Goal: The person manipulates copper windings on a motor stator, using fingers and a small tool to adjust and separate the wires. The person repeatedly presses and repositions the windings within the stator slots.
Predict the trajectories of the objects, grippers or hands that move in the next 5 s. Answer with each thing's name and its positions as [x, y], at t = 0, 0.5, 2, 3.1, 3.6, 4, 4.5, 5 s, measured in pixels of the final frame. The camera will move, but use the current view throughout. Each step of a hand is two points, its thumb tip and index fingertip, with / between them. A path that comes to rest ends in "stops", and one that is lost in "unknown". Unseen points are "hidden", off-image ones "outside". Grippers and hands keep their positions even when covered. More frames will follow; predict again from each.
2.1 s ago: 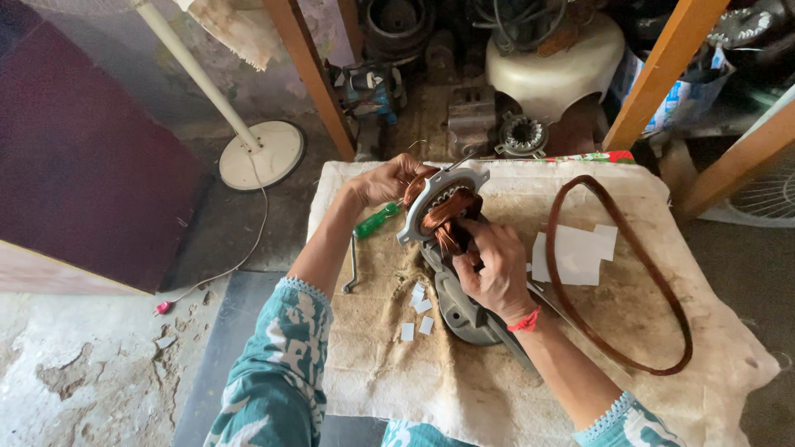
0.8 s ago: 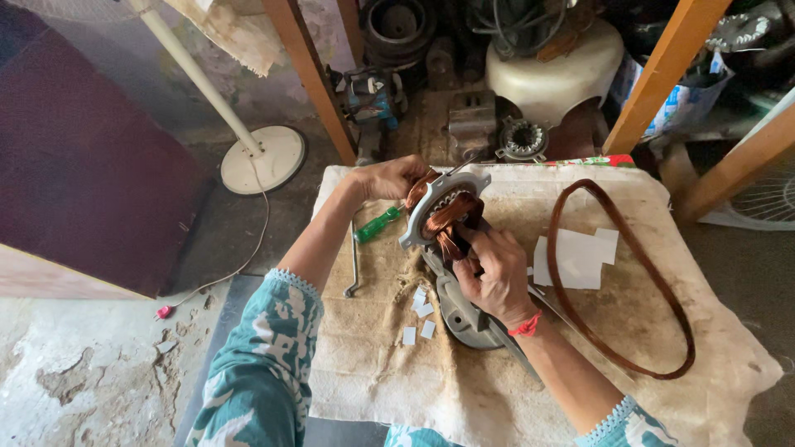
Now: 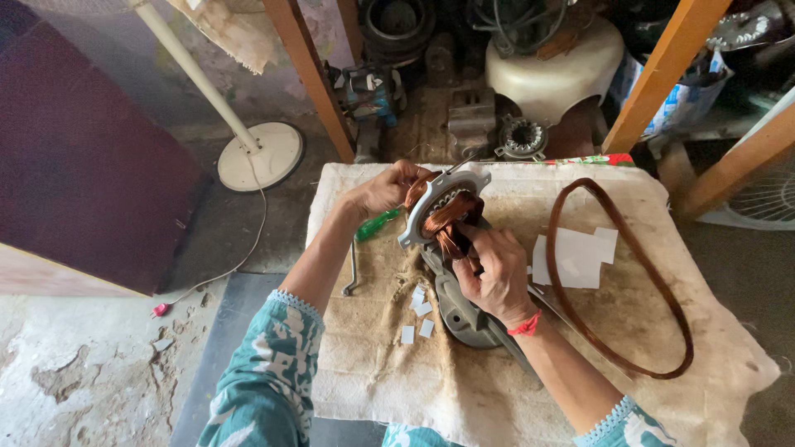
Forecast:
left hand: [428, 198]/[441, 188] [428, 195]/[425, 193] [430, 190]/[435, 191] [426, 196]/[434, 192] [428, 192]/[429, 193] [430, 186]/[433, 188] stops

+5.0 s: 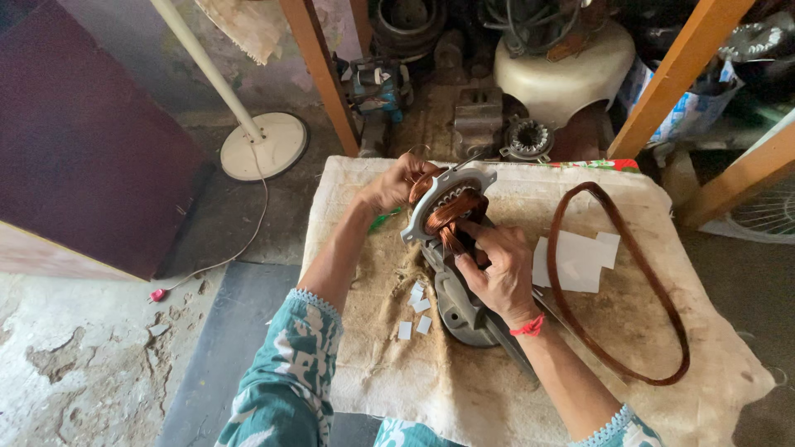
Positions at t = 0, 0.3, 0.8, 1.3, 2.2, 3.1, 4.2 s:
left hand: [441, 191]/[444, 189] [440, 192]/[443, 192] [447, 194]/[427, 198] [447, 198]/[432, 200] [373, 172]/[354, 121] [442, 224]/[432, 167] [409, 209]/[415, 190]
right hand: [460, 250]/[461, 224] [456, 250]/[461, 228] [461, 255]/[469, 220] [454, 256]/[457, 227] [424, 254]/[474, 167] [413, 277]/[449, 181] [473, 248]/[463, 220]

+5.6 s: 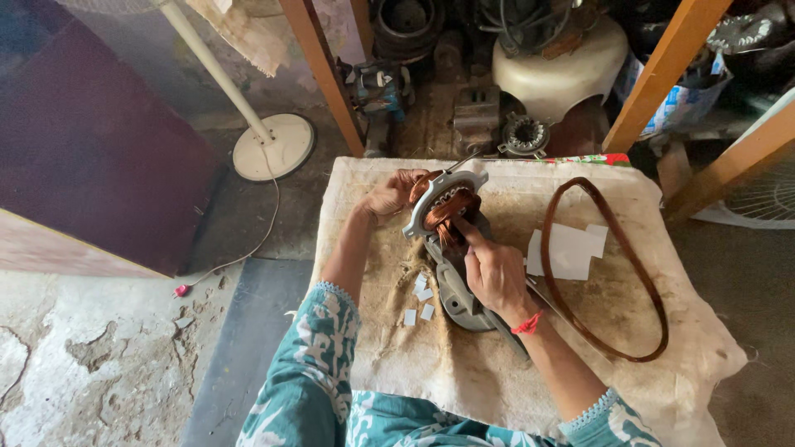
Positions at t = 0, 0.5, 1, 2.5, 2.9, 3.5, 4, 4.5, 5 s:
left hand: [423, 205]/[435, 184] [428, 196]/[442, 182] [437, 190]/[446, 188] [438, 182]/[452, 179] [429, 201]/[430, 195] [444, 193]/[439, 196] [436, 197]/[443, 192] [436, 190]/[443, 184] [436, 182]/[448, 177]

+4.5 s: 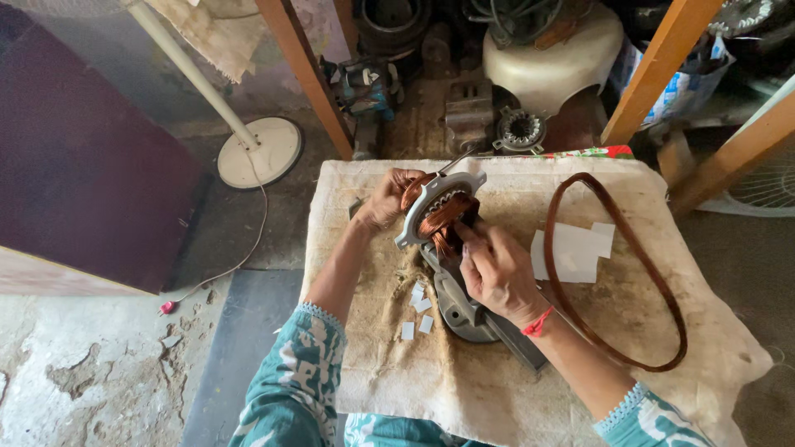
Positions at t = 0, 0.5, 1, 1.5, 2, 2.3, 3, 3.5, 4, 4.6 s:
right hand: [464, 246]/[460, 221] [465, 255]/[462, 218] [469, 252]/[458, 227] [469, 250]/[462, 225] [468, 251]/[461, 227] [469, 257]/[451, 225] [453, 258]/[457, 238] [467, 264]/[466, 250] [485, 257]/[463, 242] [465, 259]/[463, 234]

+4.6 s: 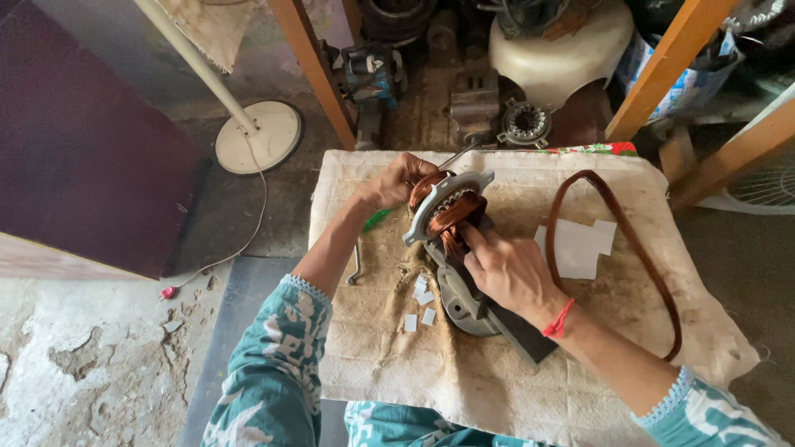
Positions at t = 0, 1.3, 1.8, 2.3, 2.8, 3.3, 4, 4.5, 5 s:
right hand: [468, 249]/[467, 224] [454, 264]/[470, 219] [461, 260]/[465, 221] [475, 244]/[469, 216] [477, 242]/[464, 221] [488, 239]/[472, 220] [486, 242]/[473, 224] [479, 244]/[469, 218] [471, 247]/[464, 215]

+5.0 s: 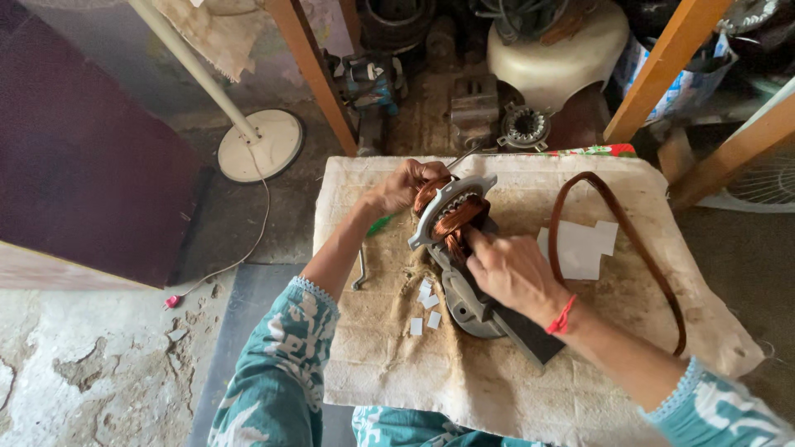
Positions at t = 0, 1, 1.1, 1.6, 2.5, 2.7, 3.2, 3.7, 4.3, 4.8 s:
right hand: [472, 252]/[464, 220] [473, 252]/[475, 221] [463, 262]/[471, 228] [458, 261]/[464, 224] [463, 253]/[464, 221] [468, 254]/[462, 215] [471, 259]/[468, 221] [471, 257]/[464, 230] [461, 251]/[463, 228] [462, 250]/[456, 225]

